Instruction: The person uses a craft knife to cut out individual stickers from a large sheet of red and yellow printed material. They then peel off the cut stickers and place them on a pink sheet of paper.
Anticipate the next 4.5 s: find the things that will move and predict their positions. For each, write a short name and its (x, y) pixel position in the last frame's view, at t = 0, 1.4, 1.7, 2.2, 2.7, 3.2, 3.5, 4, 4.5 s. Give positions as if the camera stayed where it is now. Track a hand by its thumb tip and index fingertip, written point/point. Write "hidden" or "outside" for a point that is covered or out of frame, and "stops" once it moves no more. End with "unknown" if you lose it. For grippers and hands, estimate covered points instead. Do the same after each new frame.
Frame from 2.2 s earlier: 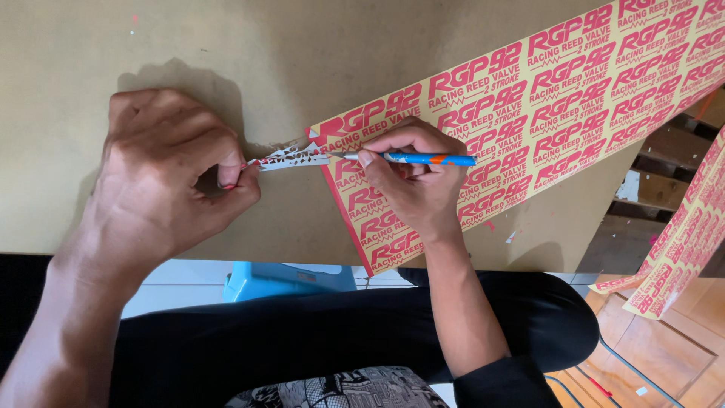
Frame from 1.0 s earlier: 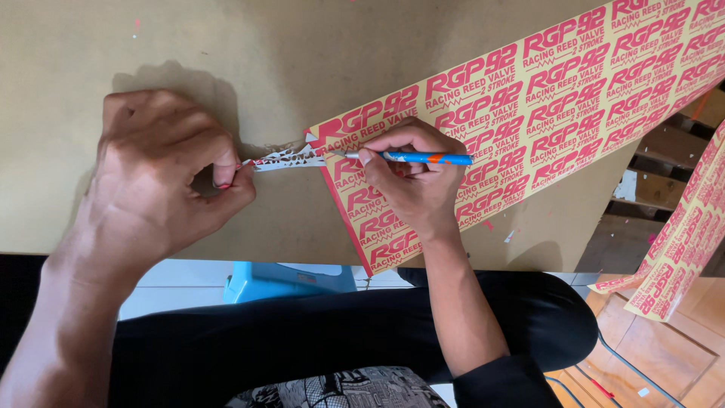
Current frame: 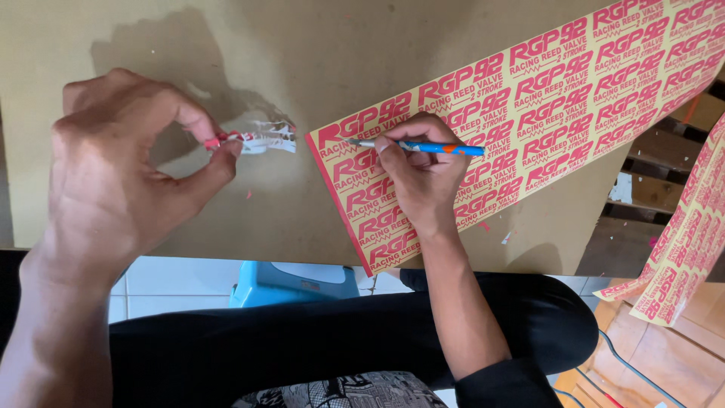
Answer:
blue craft knife: (417, 146) (405, 140) (412, 138) (401, 119) outside outside outside outside outside
crumpled red and white vinyl scrap: (255, 138) outside outside outside outside outside outside outside outside
left hand: (226, 151)/(207, 151) outside outside (163, 20)/outside (166, 31)/outside (155, 30)/outside (144, 23)/outside (155, 31)/outside (130, 17)/outside
right hand: (381, 143)/(390, 146) (375, 140)/(384, 140) (384, 139)/(389, 138) (365, 121)/(362, 90) outside outside outside outside outside

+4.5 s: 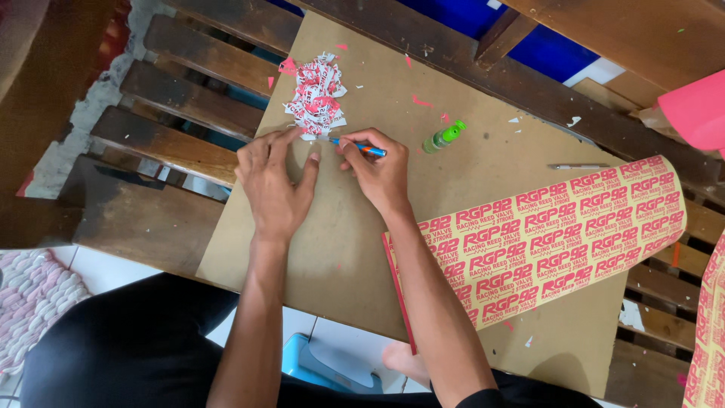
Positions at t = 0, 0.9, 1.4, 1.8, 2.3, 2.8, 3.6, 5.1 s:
blue craft knife: (353, 145) (347, 142) (342, 147) (351, 142) (550, 246) (453, 234) stops
left hand: (314, 162)/(302, 136) (311, 162)/(277, 123) (298, 156)/(273, 122) (269, 154)/(256, 136) (293, 166)/(291, 182) (403, 265)/(400, 250) (402, 261)/(394, 250) (398, 258)/(395, 240)
right hand: (346, 152)/(341, 147) (334, 143)/(335, 136) (336, 148)/(331, 144) (348, 143)/(351, 138) (568, 249)/(553, 243) (432, 237)/(449, 236) (435, 234)/(445, 234) (435, 232)/(445, 232)

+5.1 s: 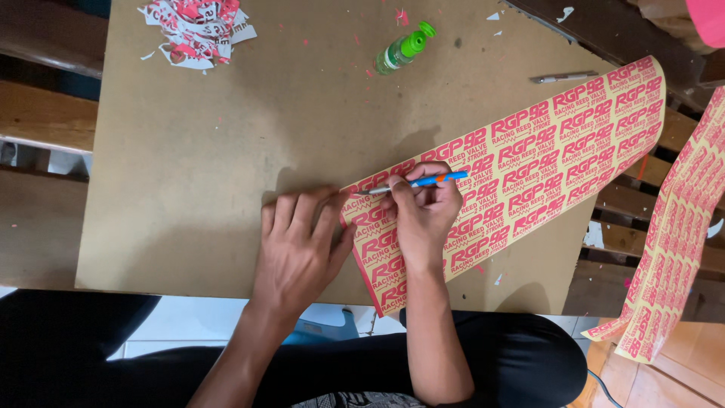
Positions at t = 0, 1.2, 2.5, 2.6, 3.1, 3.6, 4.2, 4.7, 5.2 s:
blue craft knife: (412, 182) (443, 181) (273, 97) (272, 97) (275, 98) (270, 99) (271, 100) (289, 82) (296, 75)
left hand: (350, 226)/(343, 206) (352, 231)/(348, 205) (252, 148)/(209, 89) (251, 146)/(207, 90) (252, 147)/(207, 91) (252, 147)/(206, 90) (229, 141)/(186, 87) (206, 131)/(180, 107) (196, 139)/(171, 120)
right hand: (394, 186)/(406, 186) (429, 177)/(444, 184) (271, 99)/(284, 107) (271, 99)/(284, 107) (274, 100)/(285, 107) (270, 102)/(282, 112) (274, 100)/(287, 109) (289, 84)/(300, 92) (297, 81)/(309, 82)

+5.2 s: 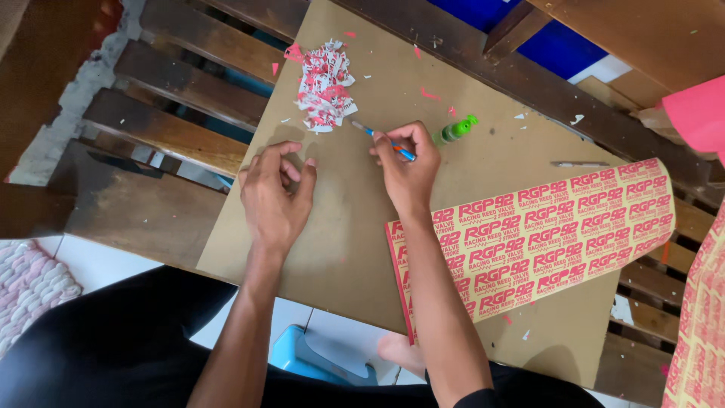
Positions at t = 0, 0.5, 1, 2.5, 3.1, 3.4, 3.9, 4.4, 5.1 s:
blue craft knife: (381, 138) (378, 141) (527, 224) (628, 321) (579, 301) (560, 316) (526, 300) stops
red and yellow printed sticker sheet: (537, 240) (537, 240) (537, 240) (515, 242) (525, 244) (515, 240) (472, 235) (499, 239) (506, 234)
left hand: (312, 169)/(301, 155) (301, 168)/(295, 160) (314, 188)/(311, 181) (479, 278)/(462, 214) (476, 295)/(461, 229) (459, 282)/(437, 218) (381, 304)/(395, 298) (446, 341)/(470, 322) (351, 232)/(344, 216)
right hand: (381, 142)/(388, 144) (372, 144)/(381, 145) (537, 238)/(544, 238) (652, 317)/(624, 326) (582, 314)/(582, 305) (562, 329)/(566, 324) (542, 316)/(540, 304) (557, 317)/(571, 305) (396, 254)/(418, 219)

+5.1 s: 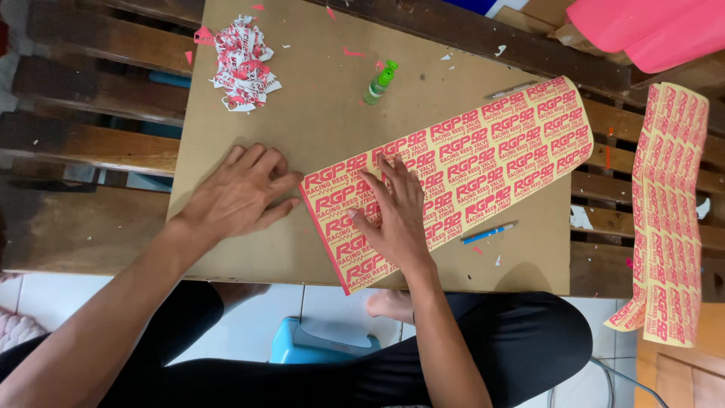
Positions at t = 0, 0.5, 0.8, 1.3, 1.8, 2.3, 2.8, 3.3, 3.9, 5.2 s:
thin red and white vinyl strip: (323, 239) (320, 241) (321, 237) (321, 238) (305, 189) (286, 129) (270, 98) (244, 70) (250, 67) (265, 108)
left hand: (298, 207)/(286, 192) (299, 205)/(283, 192) (295, 199)/(285, 195) (292, 183)/(286, 190) outside (239, 62)/(236, 63) (228, 98)/(217, 65) (247, 120)/(221, 85) (221, 106)/(197, 69) (372, 211)/(332, 166)
right hand: (348, 218)/(361, 179) (346, 219)/(357, 180) (347, 218)/(358, 179) (348, 217)/(359, 179) (354, 212)/(363, 179) (374, 214)/(370, 212) (372, 215)/(371, 210) (246, 96)/(234, 64) (239, 86)/(243, 77) (382, 246)/(409, 201)

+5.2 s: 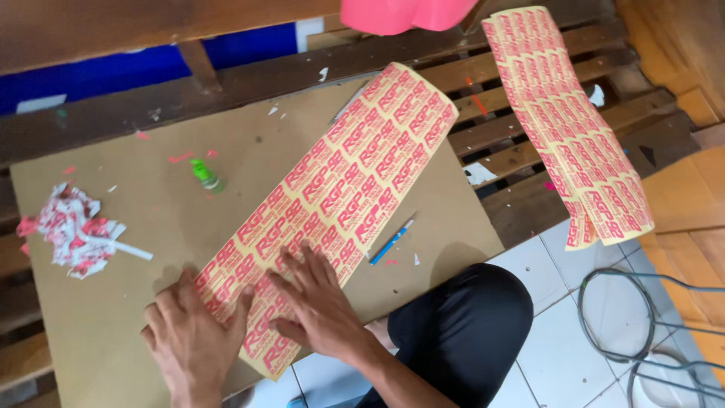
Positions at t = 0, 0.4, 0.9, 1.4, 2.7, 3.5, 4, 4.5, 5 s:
red and yellow printed sticker sheet: (328, 210) (352, 210) (438, 183) (645, 32) (579, 109) (558, 119) stops
glossy pink sheet: (444, 14) (444, 14) (444, 14) (444, 14) (444, 14) outside outside (643, 246) (497, 282)
left hand: (250, 295)/(188, 277) (267, 279)/(242, 260) unknown
right hand: (269, 327)/(267, 274) (320, 303)/(311, 267) (387, 180)/(404, 129) outside (537, 121)/(545, 112) (516, 32)/(522, 43) (667, 111)/(676, 143) unknown

